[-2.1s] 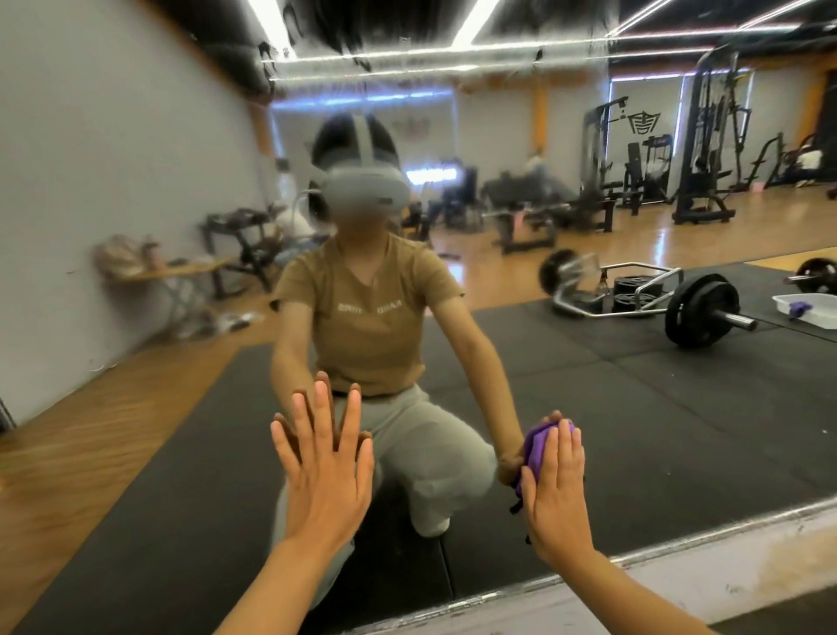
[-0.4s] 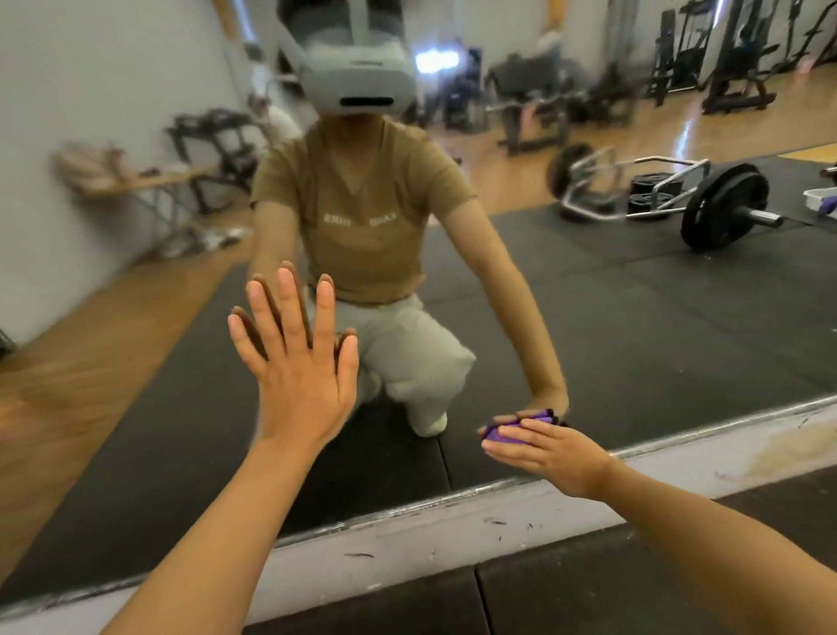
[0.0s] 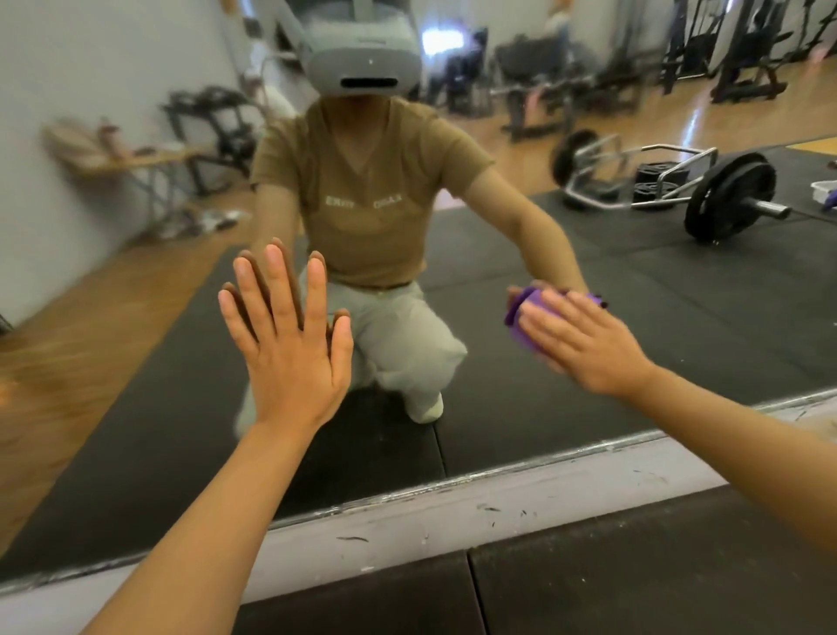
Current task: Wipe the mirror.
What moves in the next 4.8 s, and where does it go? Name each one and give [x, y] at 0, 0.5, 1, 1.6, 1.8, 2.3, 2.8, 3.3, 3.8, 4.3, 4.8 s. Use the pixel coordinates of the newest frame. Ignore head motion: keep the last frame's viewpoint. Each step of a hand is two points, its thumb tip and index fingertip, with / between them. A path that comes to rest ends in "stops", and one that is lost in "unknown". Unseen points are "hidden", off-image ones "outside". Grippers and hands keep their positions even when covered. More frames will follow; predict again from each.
purple cleaning cloth: [534, 314] [537, 430] [558, 396] [534, 382] [544, 249] [492, 446] [480, 303] [443, 442] [409, 359] [390, 411] [381, 414]
left hand: [339, 309]/[306, 252] [339, 307]/[299, 255] [338, 306]/[297, 252] [337, 310]/[300, 259] [338, 311]/[302, 259] [339, 313]/[305, 262] [337, 311]/[300, 260] [339, 313]/[303, 260] [331, 314]/[305, 259] [307, 323]/[300, 269] [291, 338]/[285, 286]
right hand: [534, 339]/[519, 306] [560, 440]/[513, 438] [592, 408]/[536, 404] [559, 398]/[505, 393] [545, 277]/[542, 228] [524, 460]/[471, 456] [481, 333]/[469, 293] [480, 457]/[420, 457] [421, 395]/[393, 359] [422, 427]/[364, 418] [405, 442]/[349, 426]

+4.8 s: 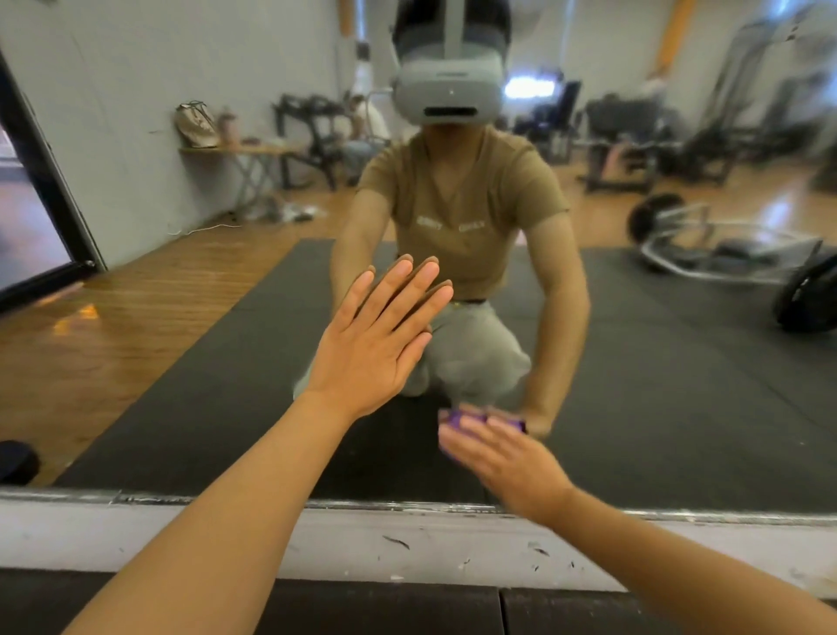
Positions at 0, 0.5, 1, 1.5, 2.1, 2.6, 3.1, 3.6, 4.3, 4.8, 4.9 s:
purple cleaning cloth: [471, 422] [473, 377] [430, 379] [407, 389] [397, 471] [368, 319] [375, 480] [320, 267] [305, 426] [262, 289] [274, 360]
left hand: [426, 326]/[442, 277] [422, 327]/[441, 278] [333, 350]/[312, 295] [320, 397]/[292, 349] [302, 398]/[274, 350] [296, 395]/[270, 347] [273, 394]/[245, 349] [248, 392]/[222, 349] [232, 397]/[211, 351] stops
right hand: [485, 456]/[444, 425] [484, 408]/[458, 373] [432, 409]/[416, 373] [419, 414]/[394, 380] [429, 506]/[367, 473] [382, 341]/[371, 292] [410, 509]/[352, 491] [331, 286]/[326, 228] [341, 449]/[276, 430] [277, 314]/[255, 262] [297, 394]/[254, 356]

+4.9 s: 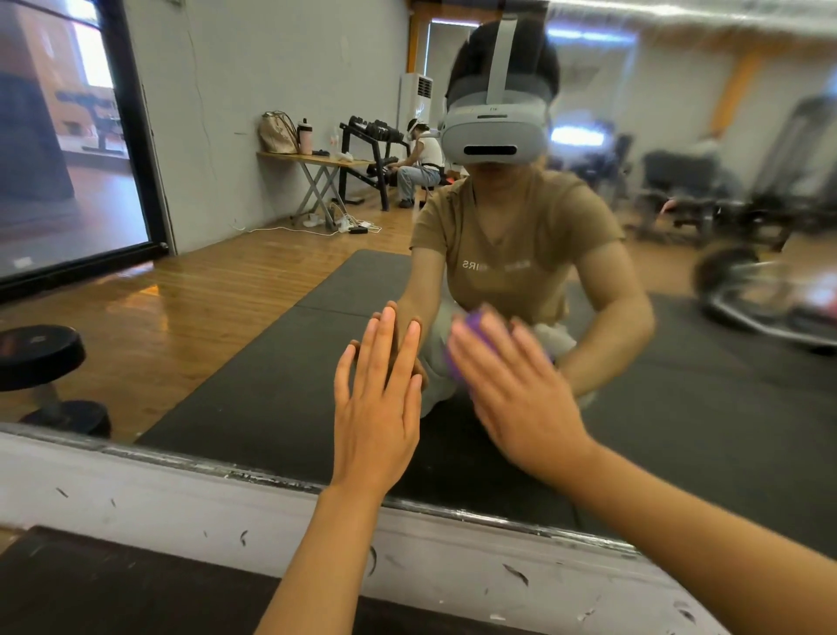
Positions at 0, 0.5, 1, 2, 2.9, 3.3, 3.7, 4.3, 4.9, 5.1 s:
purple cleaning cloth: [468, 338] [460, 443] [493, 150] [520, 153] outside hidden hidden hidden hidden hidden
left hand: [411, 373]/[404, 317] [412, 366]/[394, 309] [418, 334]/[405, 273] [430, 285]/[414, 212] outside unknown
right hand: [479, 381]/[458, 328] [498, 489]/[441, 445] [505, 176]/[492, 96] [532, 202]/[499, 143] unknown

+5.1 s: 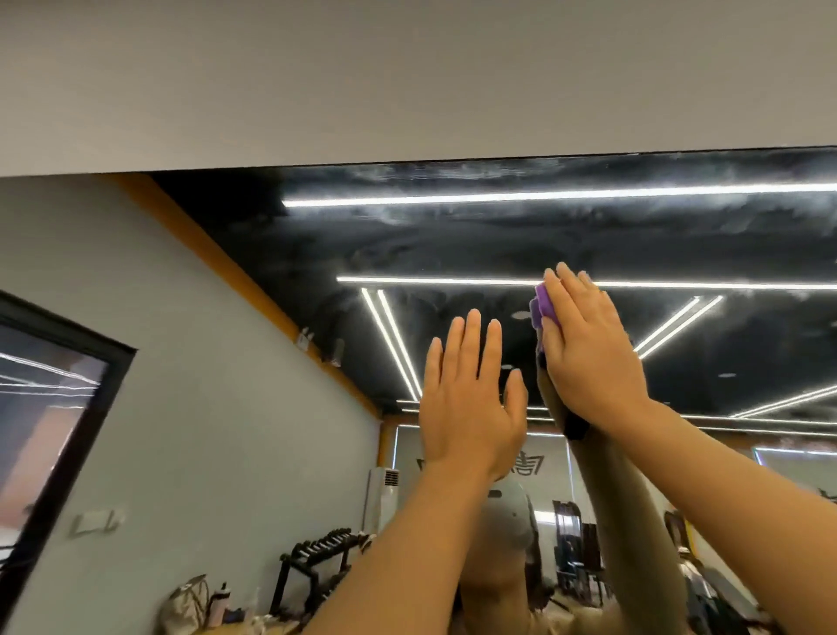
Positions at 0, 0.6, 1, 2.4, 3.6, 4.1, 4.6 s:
purple cleaning cloth: [545, 308] [536, 274] [550, 235] [625, 251] [727, 237] outside [729, 265]
left hand: [514, 370]/[490, 320] [507, 343]/[489, 327] [525, 328]/[503, 278] [579, 324]/[570, 278] [660, 317]/[627, 272] [660, 314]/[630, 275] [693, 322]/[651, 278]
right hand: [541, 313]/[550, 274] [540, 278]/[546, 241] [553, 238]/[562, 203] [637, 254]/[639, 215] [734, 249]/[725, 226] outside [749, 269]/[731, 228]

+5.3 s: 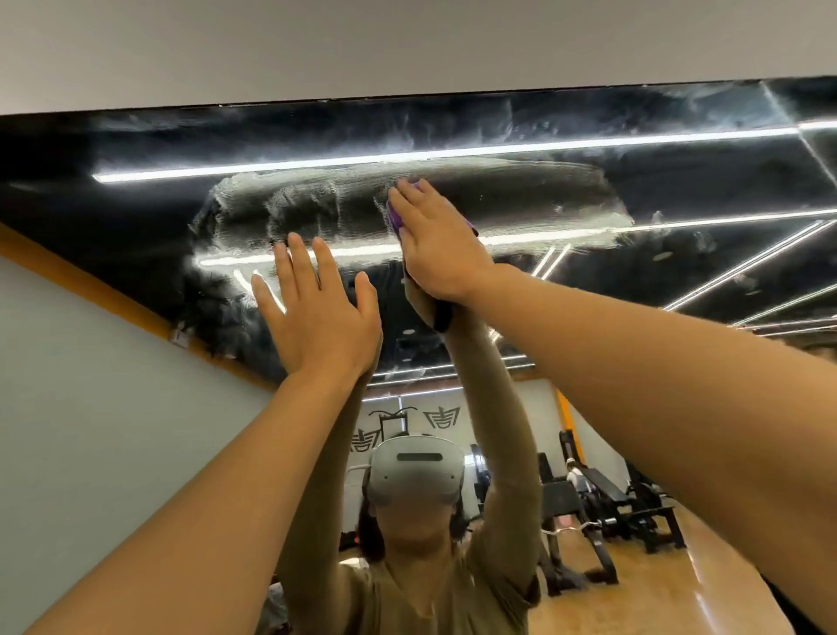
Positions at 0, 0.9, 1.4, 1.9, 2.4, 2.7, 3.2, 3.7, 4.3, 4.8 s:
purple cleaning cloth: [398, 217] [482, 205] [553, 200] [560, 209] [573, 257] [570, 245] [607, 314] [567, 228] [551, 236] [582, 341]
left hand: [355, 272]/[308, 234] [452, 275]/[410, 231] [456, 280]/[412, 232] [437, 284]/[407, 241] [436, 304]/[402, 248] [434, 308]/[402, 250] [438, 322]/[404, 265] [434, 327]/[404, 270] [430, 335]/[402, 279] [433, 341]/[404, 283]
right hand: [404, 223]/[399, 179] [492, 210]/[484, 168] [564, 213]/[565, 162] [569, 216]/[562, 178] [584, 271]/[565, 229] [581, 258]/[565, 217] [613, 338]/[603, 285] [570, 241]/[570, 200] [555, 244]/[555, 207] [583, 363]/[571, 307]

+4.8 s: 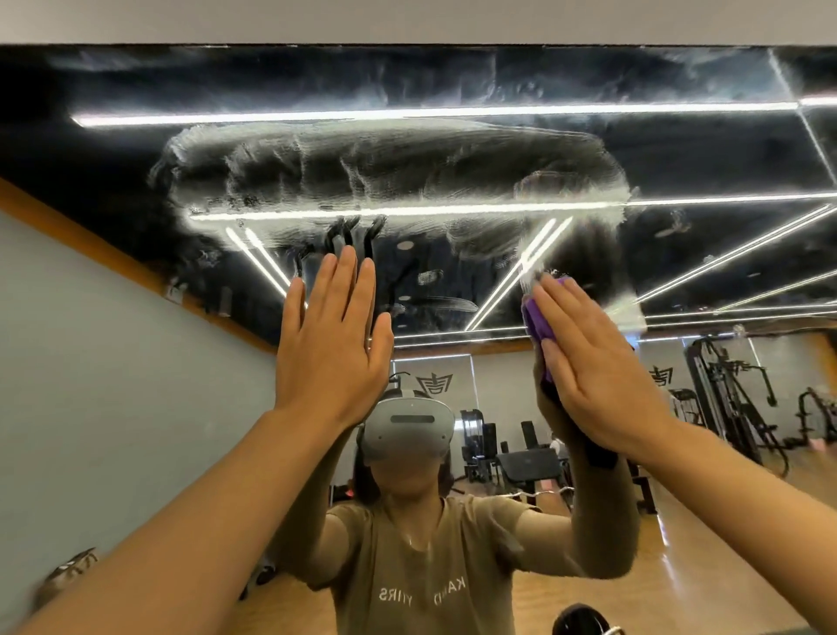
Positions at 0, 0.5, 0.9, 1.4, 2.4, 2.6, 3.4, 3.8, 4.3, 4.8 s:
purple cleaning cloth: [539, 318] [529, 321] [523, 212] [501, 297] [450, 246] [447, 344] [401, 282] [384, 352] [379, 221] [351, 264]
left hand: [387, 312]/[364, 250] [385, 313]/[364, 253] [385, 313]/[362, 254] [383, 312]/[363, 256] [381, 317]/[365, 260] [376, 326]/[365, 268] [326, 346]/[315, 281] [292, 362]/[289, 298] [286, 372]/[280, 309] [286, 375]/[281, 313]
right hand: [537, 340]/[532, 283] [530, 350]/[527, 289] [521, 225]/[529, 179] [498, 316]/[497, 260] [446, 263]/[454, 215] [441, 375]/[441, 317] [403, 306]/[398, 254] [384, 386]/[379, 326] [372, 237]/[384, 189] [352, 285]/[350, 232]

